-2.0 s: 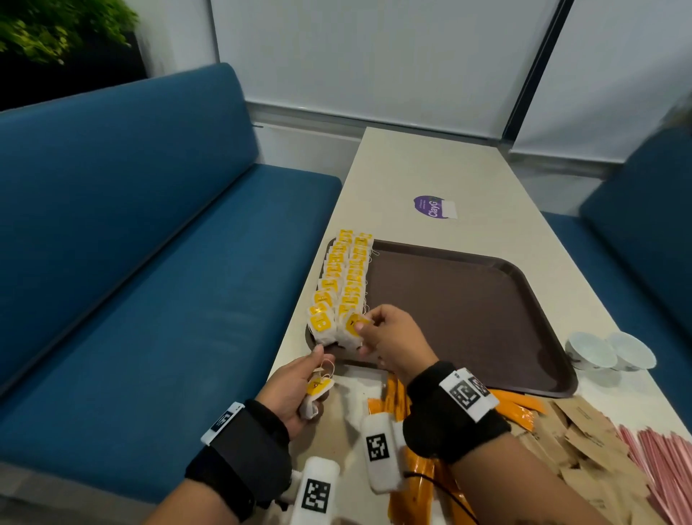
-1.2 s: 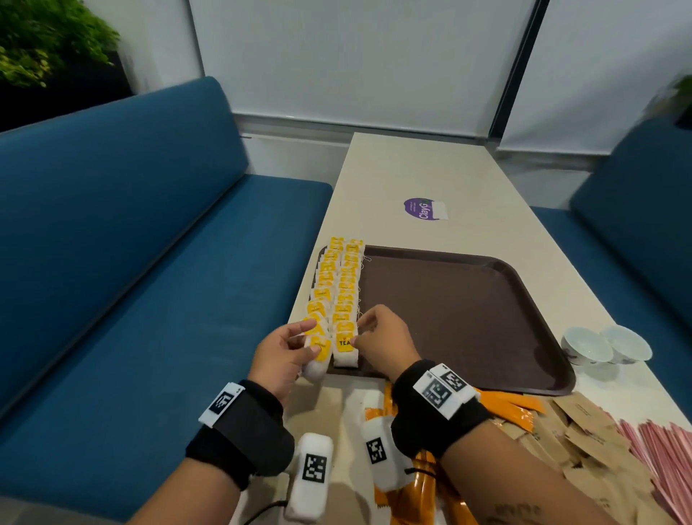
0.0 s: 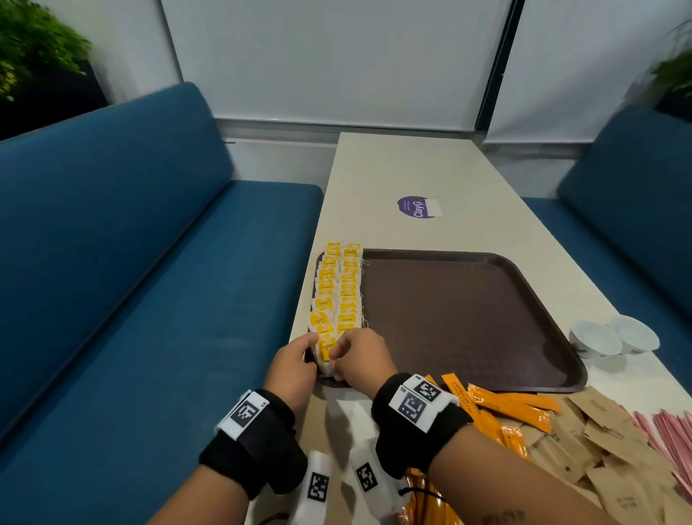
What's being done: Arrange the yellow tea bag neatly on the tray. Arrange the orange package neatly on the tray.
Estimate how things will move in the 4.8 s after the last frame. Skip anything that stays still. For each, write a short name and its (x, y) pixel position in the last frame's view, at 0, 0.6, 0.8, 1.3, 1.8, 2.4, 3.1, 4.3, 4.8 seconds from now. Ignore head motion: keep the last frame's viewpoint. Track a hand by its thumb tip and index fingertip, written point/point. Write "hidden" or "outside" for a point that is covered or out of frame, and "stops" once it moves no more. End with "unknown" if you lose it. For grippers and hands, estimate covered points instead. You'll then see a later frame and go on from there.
yellow and white tea bag: hidden (332, 353) (352, 359) stops
bunch of orange stick packets: hidden hidden hidden (421, 431) (417, 416) (431, 406) (407, 402) (411, 366) (413, 337)
left hand: (307, 365)/(318, 332) (317, 357)/(318, 330) (346, 357)/(349, 341) (447, 456)/(393, 392) (456, 438)/(385, 392) (455, 432)/(445, 434) (424, 428)/(399, 399) (434, 380)/(425, 356) (430, 351)/(428, 326)
right hand: (334, 364)/(332, 359) (324, 358)/(329, 350) (361, 352)/(365, 344) (473, 423)/(470, 377) (462, 448)/(443, 399) (463, 441)/(438, 404) (465, 424)/(459, 397) (446, 385)/(444, 374) (438, 381)/(446, 360)

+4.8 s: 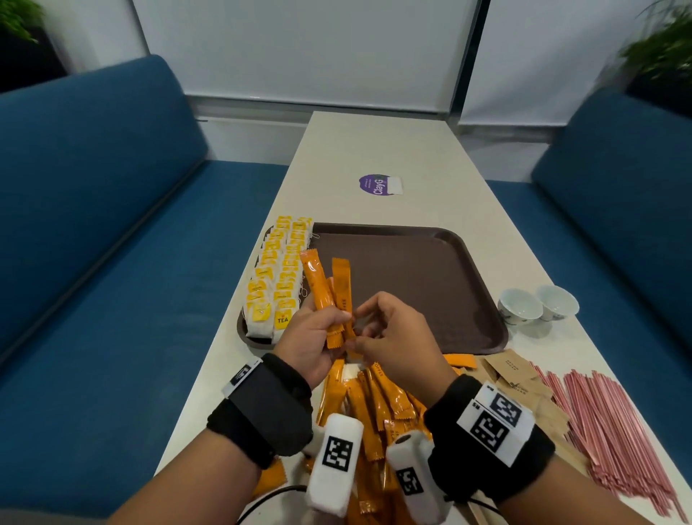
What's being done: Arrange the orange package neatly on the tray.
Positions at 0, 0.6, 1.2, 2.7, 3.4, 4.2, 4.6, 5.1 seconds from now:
bunch of orange stick packets: (328, 298) (257, 337) (162, 375) (326, 290) (294, 301) (295, 309) stops
orange stick packet: hidden hidden hidden (368, 255) (337, 230) (332, 236) (333, 238) (327, 243)
left hand: (345, 311)/(347, 288) (281, 335)/(284, 326) (204, 356)/(180, 371) (350, 277)/(345, 276) (314, 283)/(319, 287) (314, 293)/(319, 289) (318, 298)/(321, 289) (315, 299)/(317, 291)
right hand: (346, 338)/(353, 317) (278, 318)/(291, 325) (258, 443)/(271, 452) (351, 269)/(350, 268) (358, 229)/(352, 226) (347, 235)/(354, 234) (350, 235)/(357, 230) (341, 243)/(344, 238)

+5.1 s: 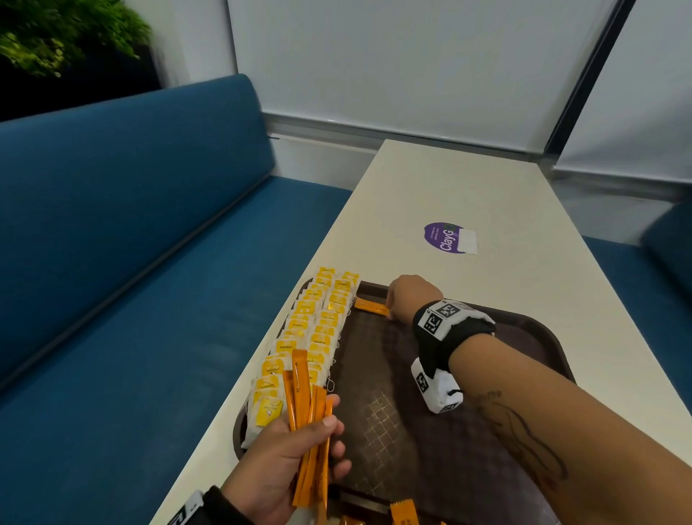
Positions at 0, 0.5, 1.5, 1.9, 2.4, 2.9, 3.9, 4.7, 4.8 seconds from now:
bunch of orange stick packets: (308, 428) (309, 427) (311, 427) (317, 426) (318, 412) (327, 425) (288, 403) (294, 408) (296, 408)
orange stick packet: (373, 307) (379, 304) (374, 291) (377, 298) (383, 296) stops
orange stick packet: hidden hidden hidden hidden (353, 424) (354, 417) (382, 307) (378, 301) (378, 302)
left hand: (341, 419)/(347, 402) (342, 420)/(347, 402) (346, 438)/(353, 409) (352, 435)/(358, 405) (337, 394)/(347, 383) (351, 426)/(353, 406) (320, 406)/(319, 400) (323, 411)/(322, 408) (325, 414)/(324, 409)
right hand: (391, 312)/(395, 305) (393, 314)/(402, 306) (402, 277)/(397, 280) (401, 282)/(394, 272) (354, 394)/(371, 398) (341, 478)/(358, 449) (392, 305)/(413, 314) (396, 301)/(415, 290) (393, 300)/(415, 286)

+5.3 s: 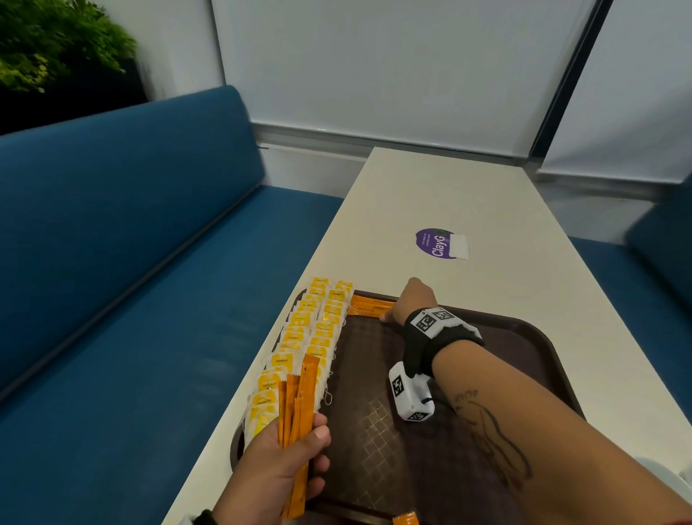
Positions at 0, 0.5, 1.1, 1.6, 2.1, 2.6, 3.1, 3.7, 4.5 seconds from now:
bunch of orange stick packets: (298, 431) (302, 429) (330, 461) (356, 466) (330, 418) (320, 434) (321, 434) (325, 437) (315, 434)
orange stick packet: hidden hidden (381, 425) (402, 474) (363, 383) (381, 318) (373, 314) (375, 317) (376, 320)
left hand: (328, 425)/(326, 419) (323, 406)/(330, 411) (356, 433)/(372, 428) (402, 470)/(406, 452) (361, 400)/(365, 403) (348, 408)/(351, 413) (351, 409)/(350, 414) (345, 425)/(359, 414) (355, 415)/(371, 418)
right hand: (379, 315)/(405, 295) (380, 303)/(405, 296) (401, 417)/(409, 397) (432, 437)/(445, 447) (380, 430)/(384, 416) (409, 321)/(408, 320) (391, 314)/(400, 321) (393, 317)/(400, 325) (362, 493)/(379, 448)

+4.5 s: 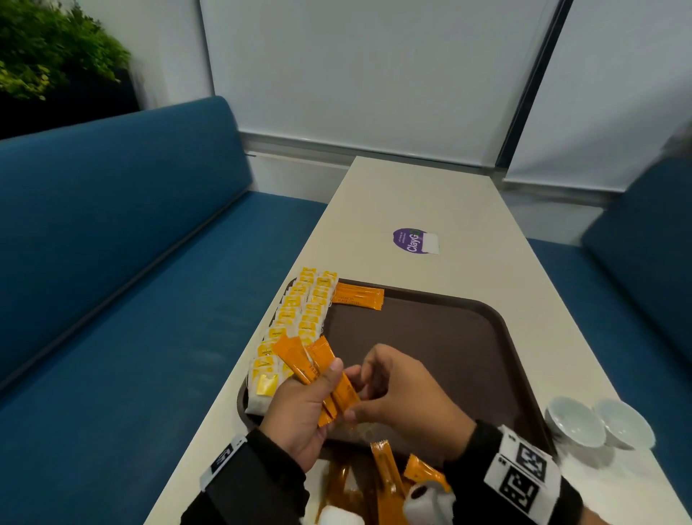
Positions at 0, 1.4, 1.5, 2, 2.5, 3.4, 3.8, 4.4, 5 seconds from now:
bunch of orange stick packets: (308, 376) (304, 376) (304, 375) (324, 351) (297, 345) (309, 376) (311, 380) stops
orange stick packet: (334, 375) (361, 358) (364, 353) (378, 382) (350, 349) (354, 307) stops
left hand: (339, 360)/(352, 364) (341, 363)/(353, 369) (338, 364)/(348, 365) (345, 351)/(352, 349) (325, 350)/(330, 355) (318, 357)/(328, 380) (321, 362)/(331, 383) (329, 374)/(340, 386) (327, 373)/(335, 384)
right hand: (345, 414)/(358, 382) (352, 358)/(359, 359) (358, 353)/(364, 351) (369, 386)/(361, 359) (377, 346)/(378, 354) (368, 306)/(379, 314) (364, 310)/(379, 316) (367, 315)/(380, 316) (365, 309)/(380, 310)

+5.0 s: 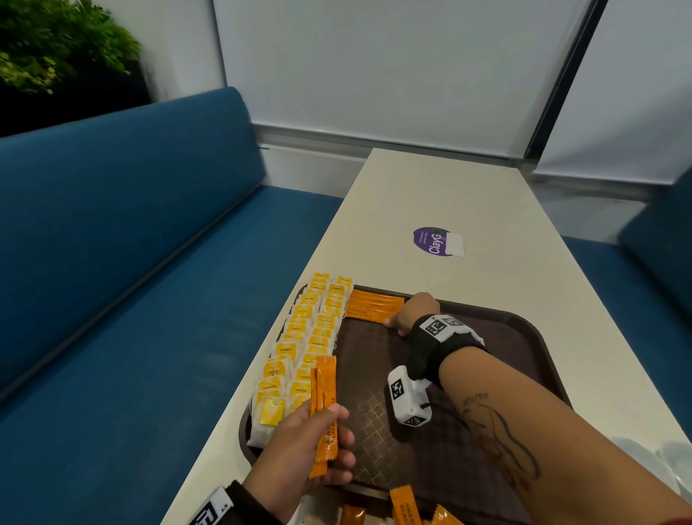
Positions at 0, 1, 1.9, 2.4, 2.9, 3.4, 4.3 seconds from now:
orange stick packet: hidden (352, 398) (371, 320) stops
orange stick packet: hidden (328, 411) (319, 413) (325, 418) (342, 405) (363, 401) (369, 326)
left hand: (340, 403)/(350, 415) (351, 400)/(367, 408) (327, 394)/(354, 391) (338, 401)/(348, 388) (353, 410)/(364, 411) (370, 417)/(354, 413) (349, 434)/(355, 423)
right hand: (383, 320)/(399, 321) (361, 358)/(361, 349) (391, 321)/(393, 317) (393, 307)/(399, 311) (389, 314)/(398, 309) (383, 393)/(383, 383) (393, 325)/(394, 323)

